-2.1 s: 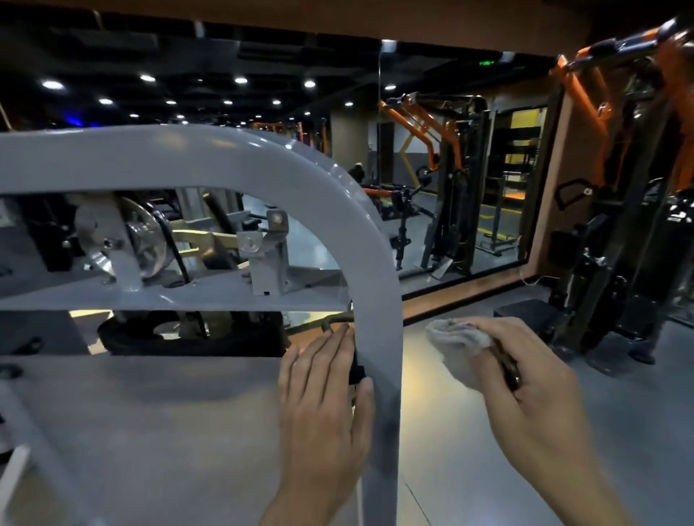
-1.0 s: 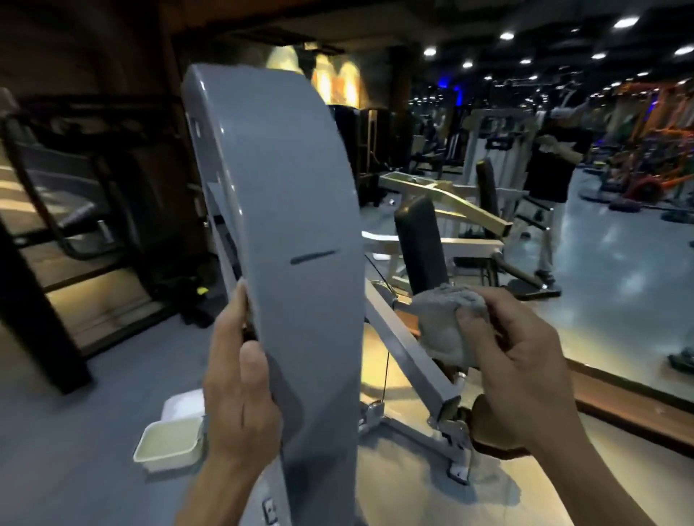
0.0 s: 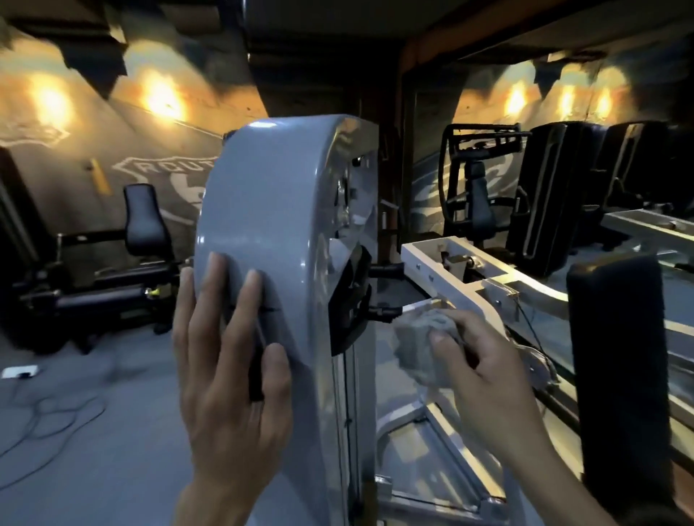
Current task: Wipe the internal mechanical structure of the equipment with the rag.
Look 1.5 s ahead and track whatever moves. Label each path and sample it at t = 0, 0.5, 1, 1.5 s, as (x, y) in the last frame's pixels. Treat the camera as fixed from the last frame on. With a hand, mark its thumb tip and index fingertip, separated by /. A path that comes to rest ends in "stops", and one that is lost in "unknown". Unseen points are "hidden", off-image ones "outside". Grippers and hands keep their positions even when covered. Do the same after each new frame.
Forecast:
small grey rag: (423, 344) (399, 235) (341, 236) (343, 248)
left hand: (268, 340)/(249, 280) (314, 297)/(260, 240) (313, 290)/(263, 232) (326, 281)/(265, 235)
right hand: (438, 332)/(424, 325) (401, 239)/(398, 229) (348, 238)/(334, 234) (353, 248)/(344, 244)

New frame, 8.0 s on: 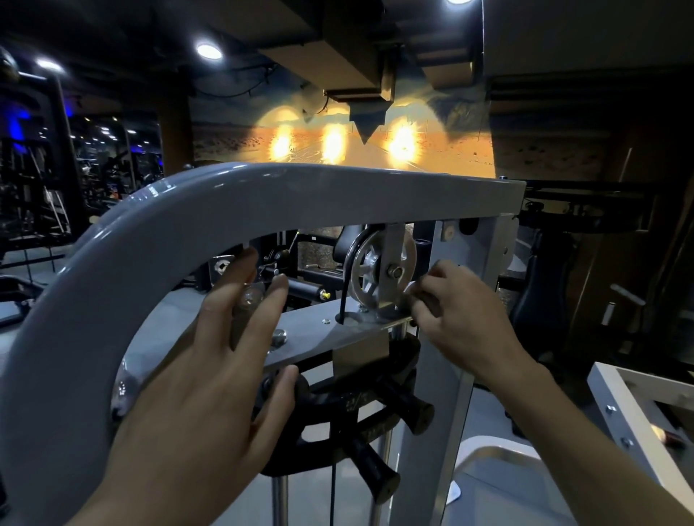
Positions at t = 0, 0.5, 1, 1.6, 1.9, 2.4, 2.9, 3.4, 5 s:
small grey rag: (412, 294) (351, 330) (340, 324) (342, 323) (278, 340) (277, 338) (337, 321) (445, 243) (396, 242)
right hand: (407, 294)/(405, 294) (357, 330)/(359, 335) (349, 321)/(338, 320) (366, 342)/(341, 319) (297, 363)/(284, 351) (295, 365)/(285, 352) (362, 356)/(342, 322) (455, 263)/(450, 235) (401, 253)/(400, 240)

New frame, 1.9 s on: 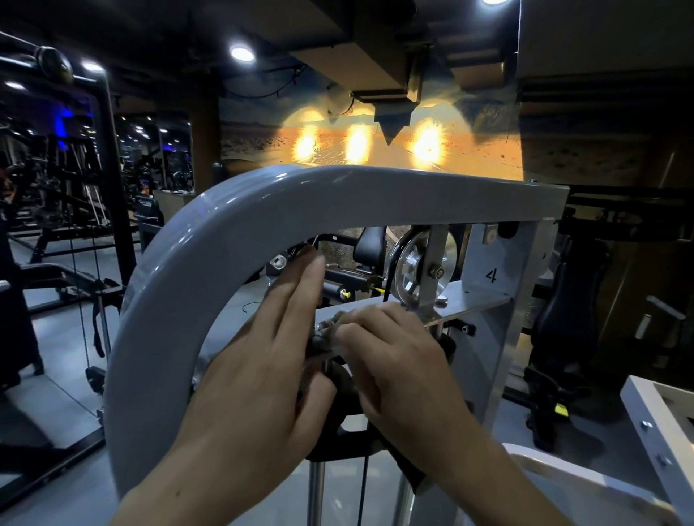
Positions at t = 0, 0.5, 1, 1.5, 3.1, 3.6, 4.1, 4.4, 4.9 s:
small grey rag: (329, 332) (328, 330) (381, 317) (489, 246) (443, 243) (397, 285) (334, 343) (308, 335) (308, 338)
left hand: (328, 374)/(322, 255) (330, 368)/(323, 257) (328, 383)/(329, 267) (326, 396)/(333, 273) unknown
right hand: (347, 355)/(334, 342) (344, 356)/(335, 344) (405, 352)/(386, 318) (498, 266)/(495, 239) (447, 254)/(446, 241) unknown

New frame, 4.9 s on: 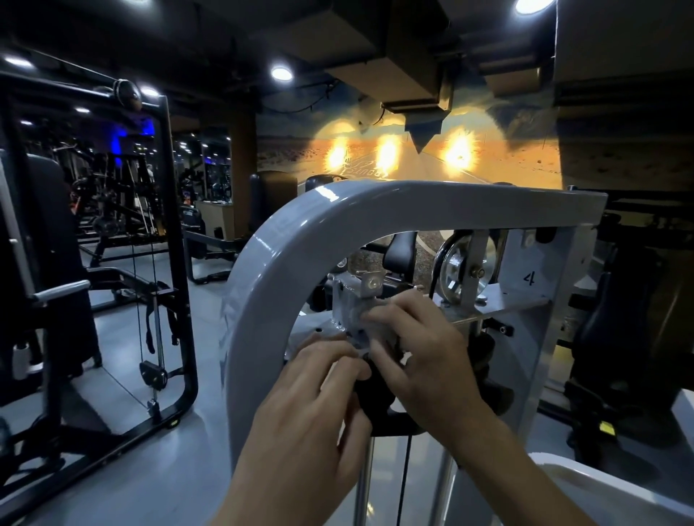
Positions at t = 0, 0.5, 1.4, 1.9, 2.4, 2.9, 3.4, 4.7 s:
small grey rag: (371, 322) (426, 312) (492, 295) (489, 307) (413, 364) (399, 363) (359, 406) outside
left hand: (354, 401)/(367, 380) (379, 408)/(396, 359) (390, 415)/(403, 370) (388, 432)/(404, 396) (371, 452)/(388, 417) (336, 499)/(359, 482) outside outside
right hand: (374, 333)/(369, 317) (427, 325)/(427, 314) (497, 310)/(486, 297) (502, 323)/(493, 309) (429, 388)/(419, 377) (410, 384)/(408, 371) (367, 426)/(365, 413) (277, 497)/(276, 508)

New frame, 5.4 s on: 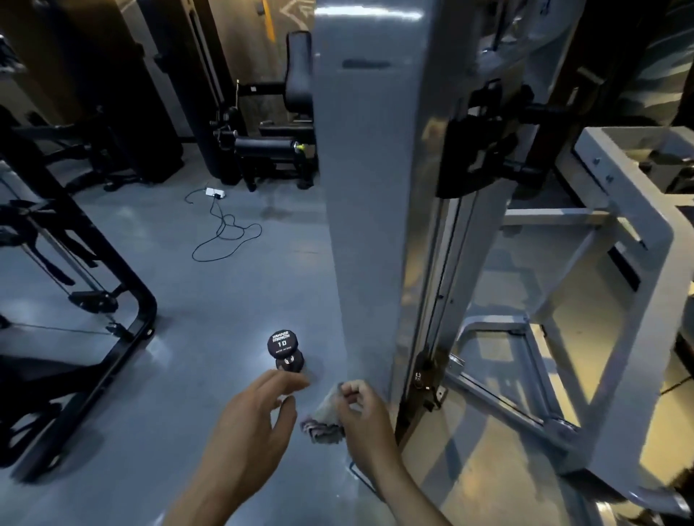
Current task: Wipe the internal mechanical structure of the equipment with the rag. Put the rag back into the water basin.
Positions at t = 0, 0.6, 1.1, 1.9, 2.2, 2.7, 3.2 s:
small grey rag: (326, 418) (158, 334) (215, 242) (338, 187) (371, 188) (392, 222) (390, 270)
left hand: (290, 403)/(311, 390) (143, 322)/(151, 313) (214, 234)/(208, 246) (330, 183)/(331, 189) (365, 185)/(368, 180) (387, 222)/(393, 220) (385, 269)/(391, 269)
right hand: (334, 392)/(337, 401) (167, 328)/(163, 326) (221, 228)/(223, 224) (343, 187)/(343, 188) (374, 192)/(376, 190) (395, 222)/(398, 222) (392, 270)/(394, 270)

